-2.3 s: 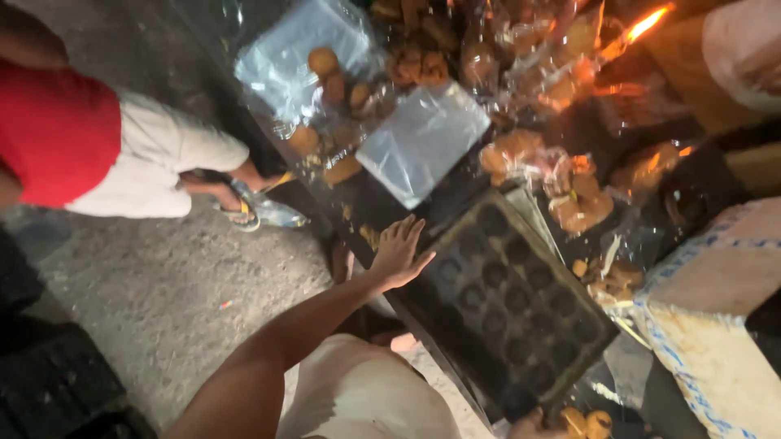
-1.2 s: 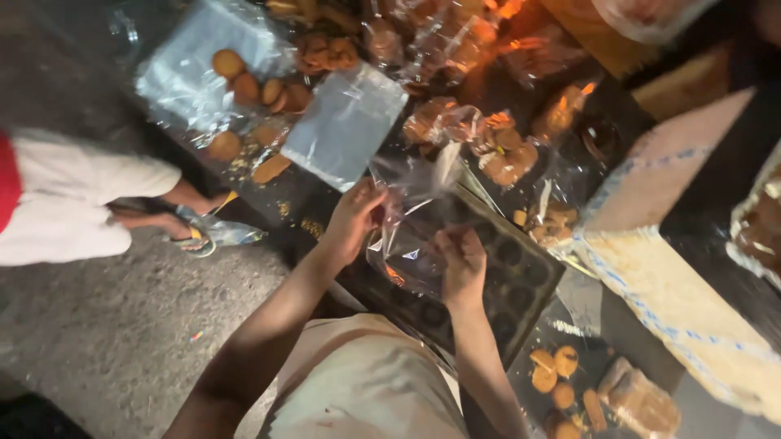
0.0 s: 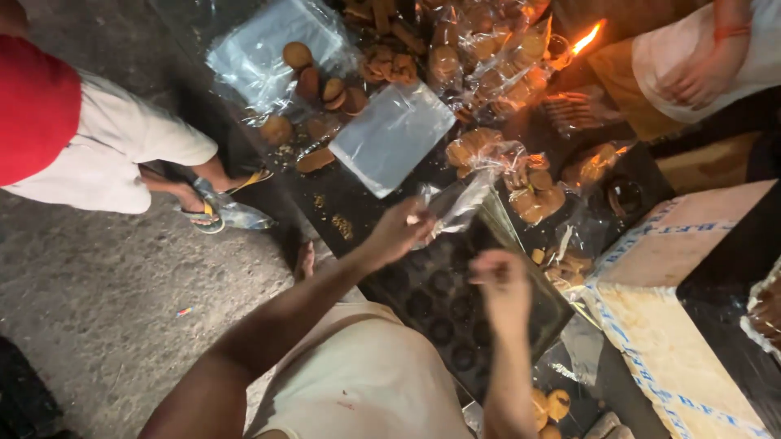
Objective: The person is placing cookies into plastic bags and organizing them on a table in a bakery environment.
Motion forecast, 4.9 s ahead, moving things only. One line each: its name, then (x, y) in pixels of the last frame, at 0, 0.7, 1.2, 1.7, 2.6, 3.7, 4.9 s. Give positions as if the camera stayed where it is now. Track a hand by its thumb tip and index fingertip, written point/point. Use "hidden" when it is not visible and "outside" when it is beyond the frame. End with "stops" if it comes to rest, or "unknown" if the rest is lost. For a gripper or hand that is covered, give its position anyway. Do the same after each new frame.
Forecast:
clear plastic bag: (454, 210) (426, 245) (417, 225) (404, 248) (242, 210) (372, 254) (390, 238)
stack of round brown cookies: (333, 93) (333, 93) (333, 93) (333, 93) (339, 93) (474, 291) (454, 270)
left hand: (429, 219)/(426, 221) (437, 239)/(443, 203) (446, 260)/(451, 244) (408, 266)/(413, 234) (205, 207)/(208, 199) (350, 233)/(355, 225) (373, 215)/(376, 209)
right hand: (477, 271)/(482, 258) (475, 267)/(469, 249) (424, 266)/(429, 244) (395, 280)/(392, 265) (336, 100)/(371, 85) (455, 301)/(485, 292) (435, 295)/(446, 266)

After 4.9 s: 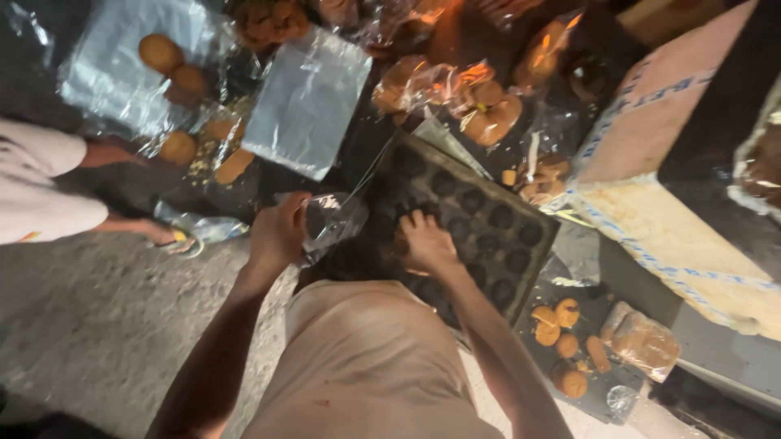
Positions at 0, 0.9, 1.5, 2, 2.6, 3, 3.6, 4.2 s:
clear plastic bag: (332, 222) (348, 232) (343, 233) (344, 226) (359, 236) (366, 238) (373, 248) (365, 239)
stack of round brown cookies: (409, 232) (454, 250) (444, 262) (437, 274) (464, 282) (580, 387) (576, 392) (476, 294)
left hand: (304, 206)/(306, 197) (328, 207)/(330, 199) (323, 212)/(324, 202) (321, 205)/(324, 196) (346, 209)/(350, 201) (356, 213)/(356, 209) (363, 221)/(366, 215) (345, 218)/(350, 209)
right hand: (401, 259)/(404, 225) (435, 261)/(451, 236) (431, 264)/(449, 246) (421, 280)/(438, 255) (436, 284)/(457, 270) (553, 378)/(570, 373) (536, 375)/(569, 381) (444, 290)/(476, 274)

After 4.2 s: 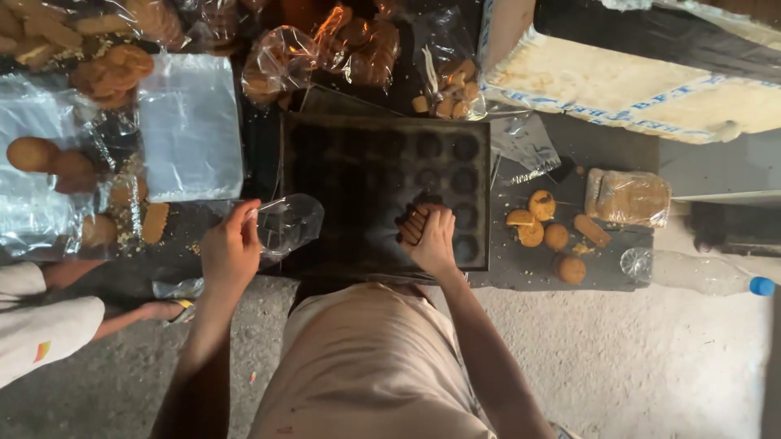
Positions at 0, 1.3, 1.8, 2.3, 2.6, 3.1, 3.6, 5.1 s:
clear plastic bag: (288, 224) (297, 223) (293, 230) (298, 230) (320, 225) (309, 224) (302, 220) (317, 117)
stack of round brown cookies: (416, 224) (425, 192) (415, 224) (577, 267) (557, 271) (525, 233) (412, 222) hidden
left hand: (257, 214)/(257, 203) (262, 211)/(264, 204) (260, 218)/(260, 208) (268, 211)/(269, 205) (290, 198)/(292, 190) (280, 209)/(279, 200) (273, 206)/(273, 197) (342, 130)/(340, 133)
right hand: (406, 236)/(426, 206) (417, 207)/(434, 180) (408, 237)/(423, 213) (569, 266)/(592, 258) (548, 270)/(577, 261) (505, 248)/(547, 225) (407, 248)/(427, 202) (354, 191)/(335, 166)

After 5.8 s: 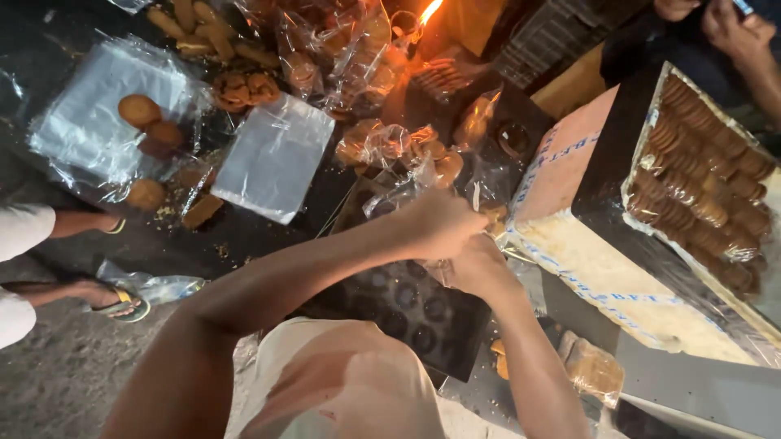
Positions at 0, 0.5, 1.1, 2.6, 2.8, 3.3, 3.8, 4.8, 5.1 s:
clear plastic bag: (421, 207) (475, 195) (473, 203) (411, 293) (410, 294) (429, 295) (439, 320) (420, 292) (394, 293)
stack of round brown cookies: hidden (459, 209) (465, 211) hidden hidden (416, 294) (416, 293) (415, 290) (389, 291)
left hand: (462, 234)/(469, 225) (481, 300)/(490, 278) (488, 308)/(497, 294) (441, 262)/(443, 249) (438, 265)/(438, 258) (457, 271)/(456, 271) (463, 297)/(461, 296) (413, 267)/(414, 258) (389, 265)/(388, 259)
right hand: (430, 268)/(429, 248) (472, 208)/(472, 189) (430, 228)/(485, 197) (385, 281)/(383, 258) (389, 287)/(386, 271) (403, 287)/(403, 265) (419, 318)/(419, 302) (498, 402)/(529, 414) (508, 401)/(530, 414)

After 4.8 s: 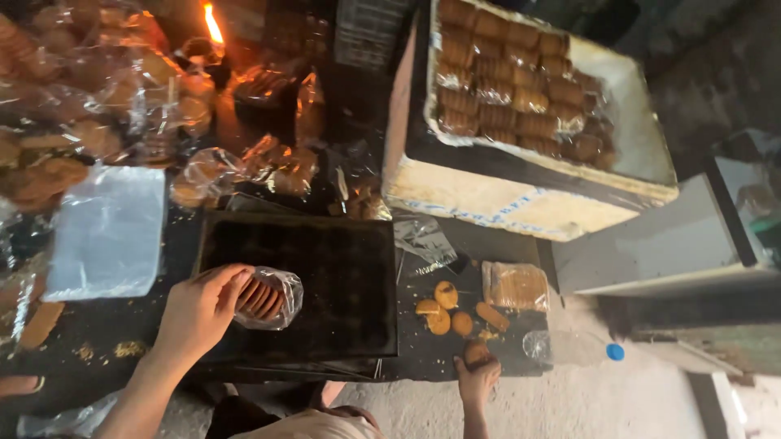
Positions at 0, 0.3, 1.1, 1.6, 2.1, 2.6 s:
clear plastic bag: (266, 298) (232, 312) (235, 305) (251, 302) (200, 310) (79, 355)
stack of round brown cookies: (260, 298) (225, 312) (244, 304) (262, 302) (194, 312) (73, 357)
round brown cookie: (476, 354) (484, 353) (467, 320) (464, 321) (466, 320) (323, 295)
small round brown cookie: (461, 323) (461, 323) (465, 319) (463, 321) (462, 320) (313, 301)
left hand: (244, 277)/(246, 268) (213, 288)/(213, 282) (198, 283)/(201, 277) (215, 279)/(216, 275) (157, 299)/(159, 290) (38, 350)/(42, 342)
right hand: (457, 357)/(487, 353) (469, 351)/(492, 352) (454, 325)/(477, 316) (461, 325)/(469, 312) (459, 324)/(477, 313) (319, 301)/(320, 284)

